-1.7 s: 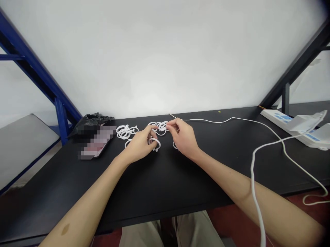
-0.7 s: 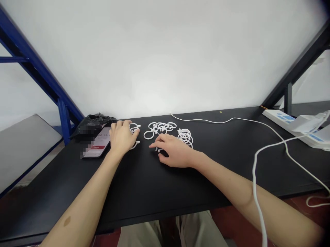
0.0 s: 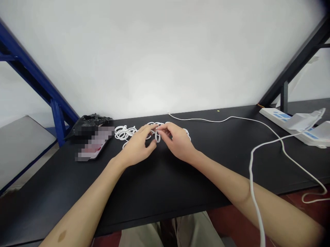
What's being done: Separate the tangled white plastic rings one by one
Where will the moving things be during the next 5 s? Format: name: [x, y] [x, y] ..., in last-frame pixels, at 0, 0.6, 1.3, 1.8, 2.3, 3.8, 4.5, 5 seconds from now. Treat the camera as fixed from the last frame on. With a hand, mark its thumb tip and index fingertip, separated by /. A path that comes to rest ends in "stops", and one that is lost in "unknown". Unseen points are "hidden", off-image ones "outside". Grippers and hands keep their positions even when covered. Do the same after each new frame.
white plastic ring: [157, 136] [157, 137] [155, 136] [131, 131] hidden hidden hidden hidden
white plastic ring: [146, 136] [146, 136] [146, 136] [146, 136] [147, 136] [159, 134] [131, 125] hidden
left hand: [155, 140]/[160, 126] [162, 142]/[162, 134] [160, 140]/[160, 131] [134, 130]/[130, 123] [148, 138]/[148, 139] [161, 139]/[158, 145] [136, 128]/[133, 131] [148, 133]/[146, 130]
right hand: [160, 132]/[157, 131] [159, 133]/[156, 133] [160, 131]/[158, 131] [158, 139]/[156, 138] [157, 143]/[157, 143] [162, 129]/[159, 133] [160, 134]/[157, 133] [161, 135]/[161, 138]

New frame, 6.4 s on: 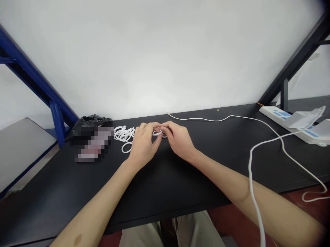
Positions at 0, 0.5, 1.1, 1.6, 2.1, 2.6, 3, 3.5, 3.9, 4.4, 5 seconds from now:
white plastic ring: [157, 131] [158, 133] [161, 132] [129, 126] hidden hidden hidden hidden hidden hidden hidden
white plastic ring: hidden hidden hidden [153, 129] [153, 129] [153, 129] [155, 128] [157, 125] [156, 136] [157, 134] [144, 127]
left hand: [160, 134]/[160, 127] [163, 137]/[157, 146] [163, 137]/[160, 144] [133, 128]/[131, 131] [136, 128]/[133, 128] [155, 136]/[158, 135] [153, 132]/[156, 128] [155, 128]/[157, 126] [154, 130]/[159, 132] [160, 135]/[163, 126] [147, 128]/[145, 120]
right hand: [162, 127]/[159, 130] [160, 127]/[158, 129] [162, 126]/[162, 131] [161, 129]/[160, 129] [161, 133]/[160, 133] [160, 134]/[159, 133] [161, 136]/[157, 131] [159, 128]/[158, 133] [157, 132]/[154, 130] [160, 127]/[159, 131] [163, 125]/[162, 123]

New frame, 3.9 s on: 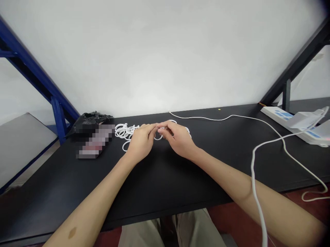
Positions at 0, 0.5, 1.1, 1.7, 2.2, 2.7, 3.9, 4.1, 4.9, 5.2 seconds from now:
white plastic ring: [158, 134] [160, 133] [146, 125] hidden hidden hidden hidden hidden hidden hidden
white plastic ring: hidden hidden hidden [163, 134] [158, 130] [157, 127] [160, 135] [153, 129] hidden hidden
left hand: [156, 128]/[161, 130] [163, 133]/[166, 125] [149, 126]/[146, 118] [137, 129]/[133, 123] [156, 133]/[155, 125] [162, 133]/[160, 128] [165, 138]/[166, 131] [159, 132]/[157, 122] [153, 138]/[157, 125] [158, 139]/[158, 129]
right hand: [159, 130]/[156, 128] [163, 126]/[162, 129] [166, 124]/[164, 121] [166, 138]/[163, 137] [162, 133]/[158, 130] [161, 129]/[158, 121] [161, 128]/[161, 132] [159, 129]/[160, 124] [165, 138]/[158, 139] [164, 134]/[155, 134]

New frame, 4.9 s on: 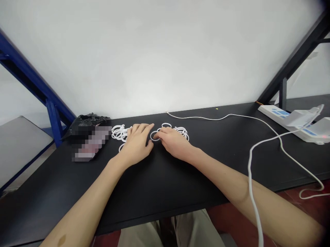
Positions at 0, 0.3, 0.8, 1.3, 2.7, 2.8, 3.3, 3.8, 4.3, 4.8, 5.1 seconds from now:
white plastic ring: [155, 136] [153, 135] [155, 135] [155, 136] [137, 131] hidden hidden hidden hidden hidden hidden
left hand: [150, 139]/[154, 125] [156, 139]/[155, 129] [158, 138]/[157, 131] [161, 141]/[159, 135] [141, 130]/[139, 123] [147, 133]/[148, 123] [158, 139]/[159, 131] [159, 139]/[158, 130] [160, 140]/[160, 134] stops
right hand: [163, 138]/[155, 139] [161, 134]/[152, 135] [157, 133]/[154, 130] [156, 133]/[155, 136] [160, 137]/[159, 139] [158, 136]/[157, 137] [157, 133]/[154, 128] [157, 131]/[155, 129] [156, 131]/[155, 132] [157, 132]/[155, 135] [156, 131]/[156, 136]

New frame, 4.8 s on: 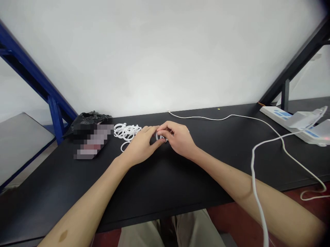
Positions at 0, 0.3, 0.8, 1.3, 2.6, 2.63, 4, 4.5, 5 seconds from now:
white plastic ring: [159, 136] [160, 136] [137, 125] hidden hidden hidden hidden hidden hidden
white plastic ring: hidden hidden hidden hidden hidden hidden hidden [144, 149] [155, 139]
left hand: [164, 139]/[164, 133] [164, 139]/[163, 133] [142, 126]/[136, 118] [133, 126]/[128, 122] [132, 134]/[131, 127] [133, 133]/[131, 126] [160, 141]/[161, 140] [135, 123]/[141, 115] [151, 136]/[157, 135]
right hand: [160, 131]/[158, 134] [159, 130]/[159, 135] [160, 136]/[161, 134] [163, 141]/[158, 141] [162, 140]/[157, 141] [161, 139]/[157, 140] [158, 136]/[159, 139] [155, 142]/[153, 141] [160, 141]/[157, 142]

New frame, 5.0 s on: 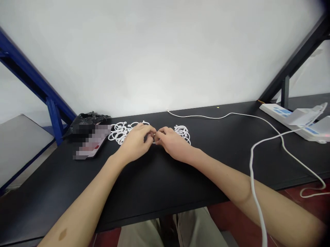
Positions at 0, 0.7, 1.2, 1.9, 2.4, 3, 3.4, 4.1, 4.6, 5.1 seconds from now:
white plastic ring: [154, 139] [158, 131] [158, 132] [144, 122] hidden hidden hidden hidden hidden hidden
tangled bunch of white rings: [182, 134] [182, 134] [182, 134] [182, 134] [181, 142] [184, 141] [179, 141] [168, 140] [162, 142] [166, 143]
left hand: [149, 136]/[155, 135] [156, 134]/[156, 141] [157, 135]/[156, 141] [146, 126]/[146, 130] [131, 128]/[129, 130] [162, 138]/[164, 139] [171, 139]/[172, 142] [160, 128]/[160, 137] [151, 123]/[154, 132] [161, 126]/[161, 133]
right hand: [159, 141]/[156, 142] [160, 128]/[160, 127] [160, 127]/[160, 132] [164, 126]/[167, 123] [173, 132]/[170, 130] [166, 121]/[167, 125] [165, 117]/[163, 128] [159, 127]/[165, 136] [154, 135]/[159, 135] [161, 124]/[160, 126]

